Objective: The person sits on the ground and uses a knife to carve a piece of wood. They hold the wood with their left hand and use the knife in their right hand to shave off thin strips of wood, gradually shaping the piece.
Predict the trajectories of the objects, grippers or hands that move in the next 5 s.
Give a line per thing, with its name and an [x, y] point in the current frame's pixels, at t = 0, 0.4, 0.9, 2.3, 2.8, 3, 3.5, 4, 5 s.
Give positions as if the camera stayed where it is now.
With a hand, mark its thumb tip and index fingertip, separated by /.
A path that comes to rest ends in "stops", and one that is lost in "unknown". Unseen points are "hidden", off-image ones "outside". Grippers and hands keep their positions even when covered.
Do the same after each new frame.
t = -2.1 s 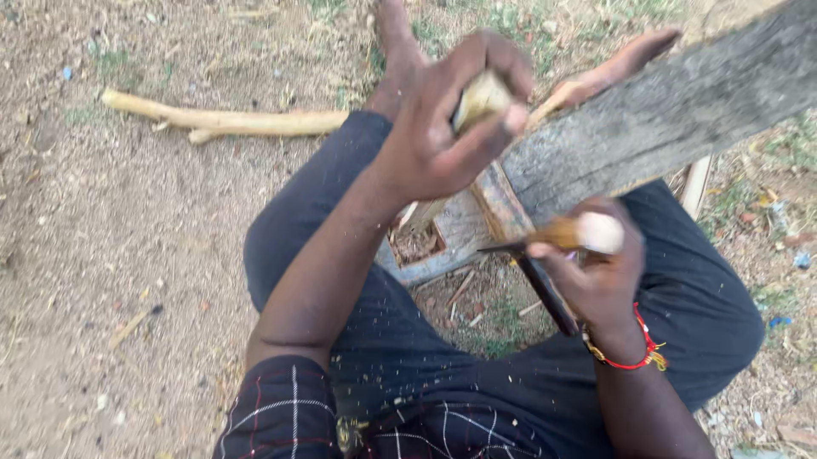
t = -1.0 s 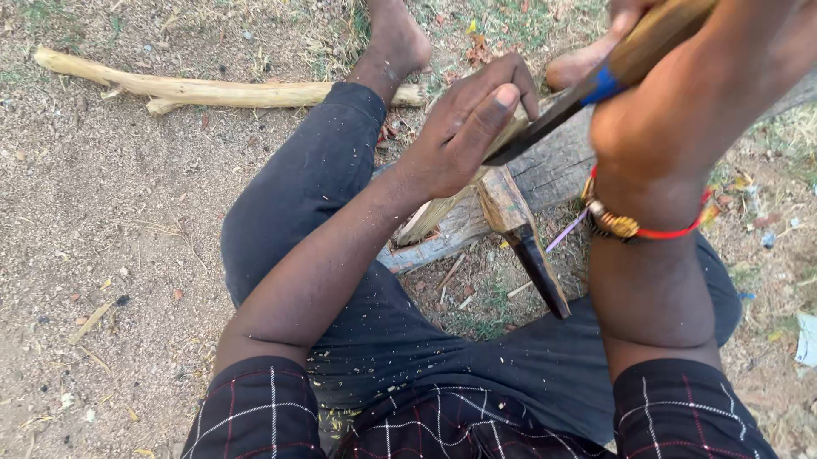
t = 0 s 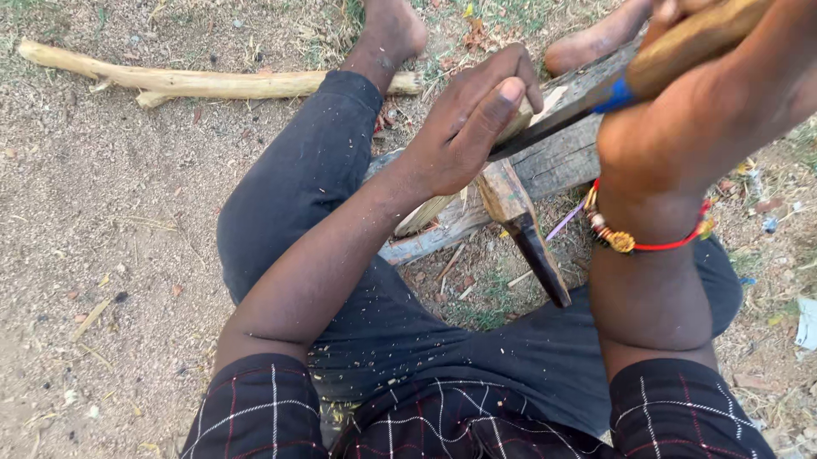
short flat piece of pale wood: [444, 199] [447, 199] [446, 203] [446, 180] [458, 188] [459, 185] [455, 178] [439, 163] [428, 142]
wooden-handled chisel-like knife with blue band: [625, 89] [596, 101] [603, 110] [620, 126] [600, 125] [672, 105] [607, 141] [567, 150] [472, 169]
left hand: [512, 85]/[529, 107] [512, 88]/[527, 110] [511, 92]/[524, 112] [489, 75]/[511, 106] [510, 86]/[524, 118] [501, 88]/[518, 117] [487, 86]/[514, 119] [468, 63]/[495, 115] [455, 41]/[477, 88]
right hand: [787, 37]/outside [759, 57]/[705, 22] [763, 59]/[694, 35] outside/[749, 79] [766, 73]/[705, 59] outside/[767, 45] [770, 116]/[708, 73] [684, 120]/[642, 85] [546, 155]/[514, 108]

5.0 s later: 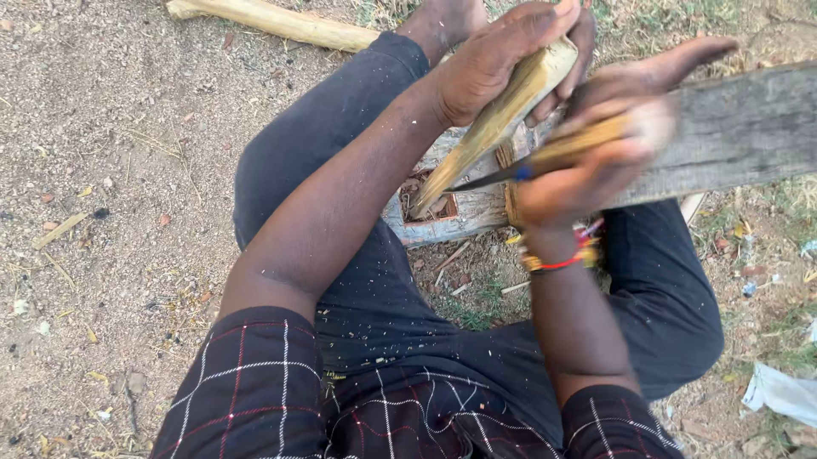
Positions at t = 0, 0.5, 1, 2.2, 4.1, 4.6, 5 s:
short flat piece of pale wood: [495, 124] [503, 117] [495, 125] [508, 159] [513, 155] [520, 158] [520, 158]
wooden-handled chisel-like knife with blue band: [541, 162] [513, 170] [515, 173] [610, 173] [592, 185] [545, 192] [540, 188]
left hand: [564, 24]/[561, 81] [564, 3]/[577, 56] [550, 3]/[568, 38] [588, 51]/[626, 31] [588, 43]/[594, 61] [600, 42]/[606, 71] [601, 45]/[605, 74]
right hand: [632, 166]/[602, 111] [590, 160]/[593, 113] [599, 160]/[600, 120] [759, 178]/[718, 130] [699, 199]/[680, 156] [618, 187]/[621, 148] [601, 186]/[606, 145]

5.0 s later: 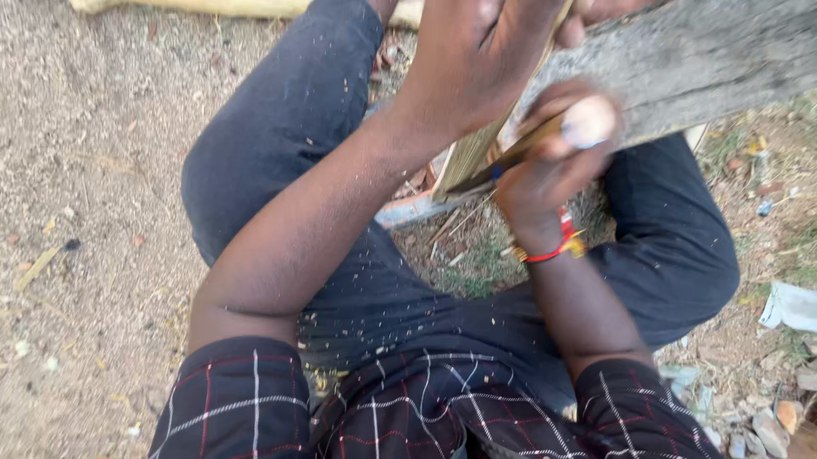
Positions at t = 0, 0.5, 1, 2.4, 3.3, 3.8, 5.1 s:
short flat piece of pale wood: [481, 138] [471, 152] [472, 143] [490, 147] [577, 72] [595, 64] [595, 22]
wooden-handled chisel-like knife with blue band: [512, 159] [501, 169] [591, 144] [672, 140] [666, 149] [651, 146] [524, 189]
left hand: outside/[567, 22] outside/[553, 17] outside/[567, 16] outside/[583, 26] [556, 56]/outside [551, 85]/outside [555, 72]/outside
right hand: [577, 151]/[579, 98] [580, 145]/[583, 103] [736, 145]/[705, 85] outside/[811, 96] outside [803, 156]/[758, 98] [588, 194]/[605, 129]

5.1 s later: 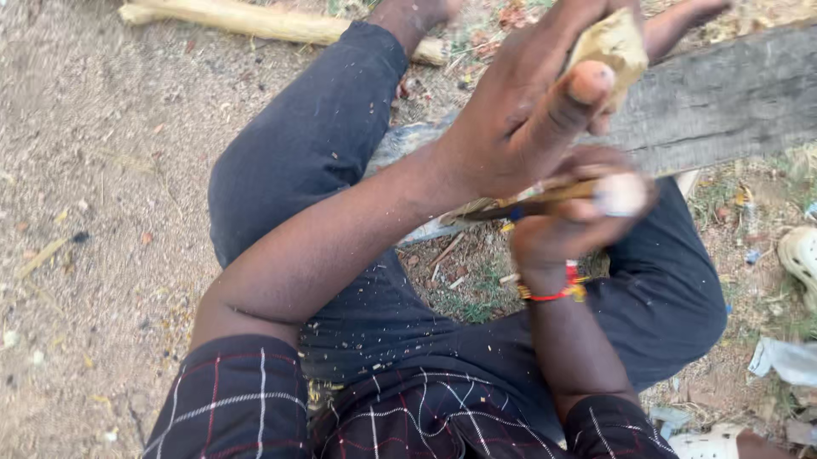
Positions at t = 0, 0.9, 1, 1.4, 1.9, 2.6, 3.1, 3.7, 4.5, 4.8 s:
short flat piece of pale wood: [605, 57] [591, 49] [601, 42] [600, 43] [610, 61] [485, 108] [489, 108] [474, 107] [444, 108] [441, 104]
wooden-handled chisel-like knife with blue band: [534, 207] [515, 210] [548, 202] [530, 204] [525, 204] [559, 228] [542, 222] [532, 211] [534, 251] [495, 298]
left hand: [567, 99]/outside [555, 94]/[632, 30] [560, 95]/[645, 3] [564, 100]/[644, 11] [576, 114]/[644, 7] outside/[552, 34] outside/[522, 28] outside/[507, 41] [457, 11]/[464, 28] [455, 9]/[461, 25]
right hand: [594, 214]/[612, 155] [574, 213]/[596, 163] [623, 218]/[627, 168] [630, 194]/[658, 138] [588, 201]/[601, 157] [609, 229]/[606, 195] [617, 233]/[586, 199] [600, 223]/[568, 191] [576, 289]/[546, 247] [495, 350]/[492, 315]

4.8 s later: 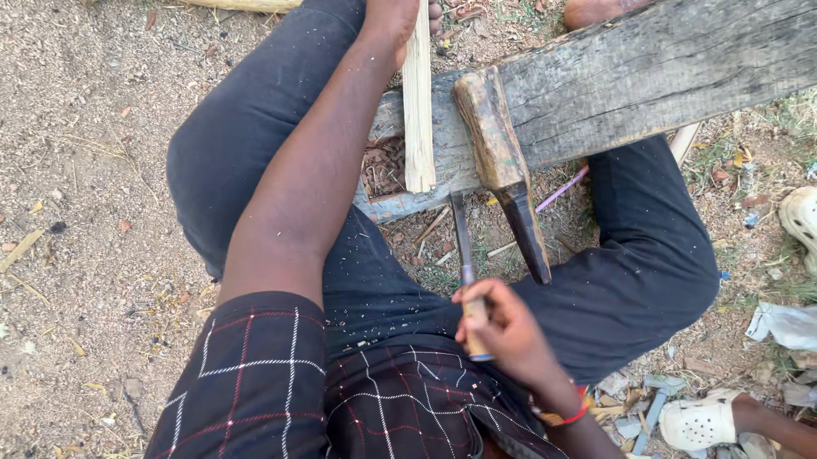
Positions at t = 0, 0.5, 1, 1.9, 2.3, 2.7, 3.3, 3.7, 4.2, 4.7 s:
wooden-handled chisel-like knife with blue band: [468, 278] [470, 244] [469, 262] [467, 259] [467, 246] [462, 238] [465, 247] [465, 245] [453, 207] [457, 217]
right hand: [468, 330]/[467, 295] [466, 267]/[478, 226] [467, 286]/[475, 244] [462, 270]/[471, 231] [466, 262]/[474, 222] [460, 248]/[467, 209] [465, 264]/[470, 225] [464, 263]/[469, 222] [456, 231]/[462, 191] [455, 233]/[461, 191]

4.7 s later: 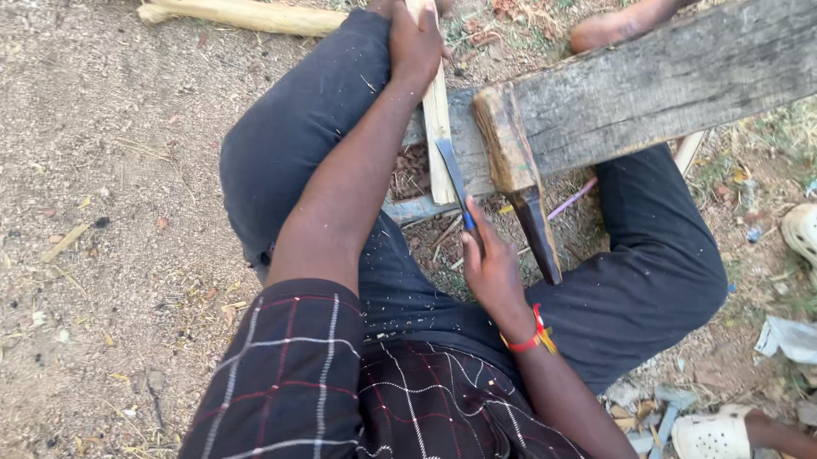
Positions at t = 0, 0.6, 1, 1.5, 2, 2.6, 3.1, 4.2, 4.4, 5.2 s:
short flat piece of pale wood: [435, 97] [434, 95] [436, 97] [437, 75] [445, 110] [438, 121] [439, 121] [437, 124] stops
wooden-handled chisel-like knife with blue band: [467, 222] [474, 247] [474, 243] [476, 227] [479, 243] [476, 245] [470, 233] [461, 199] [469, 242] [470, 237]
left hand: [425, 5]/[418, 2] [425, 1]/[422, 1] [426, 4]/[419, 1] outside outside outside/[443, 20] [436, 1]/[445, 17] outside/[445, 17] outside/[442, 20] [429, 4]/[437, 23]
right hand: [466, 237]/[472, 197] [471, 254]/[476, 217] [471, 253]/[475, 215] [473, 244]/[480, 203] [477, 265]/[483, 226] [476, 261]/[479, 223] [471, 255]/[473, 217] [461, 214]/[464, 170] [467, 252]/[470, 211] [468, 246]/[471, 205]

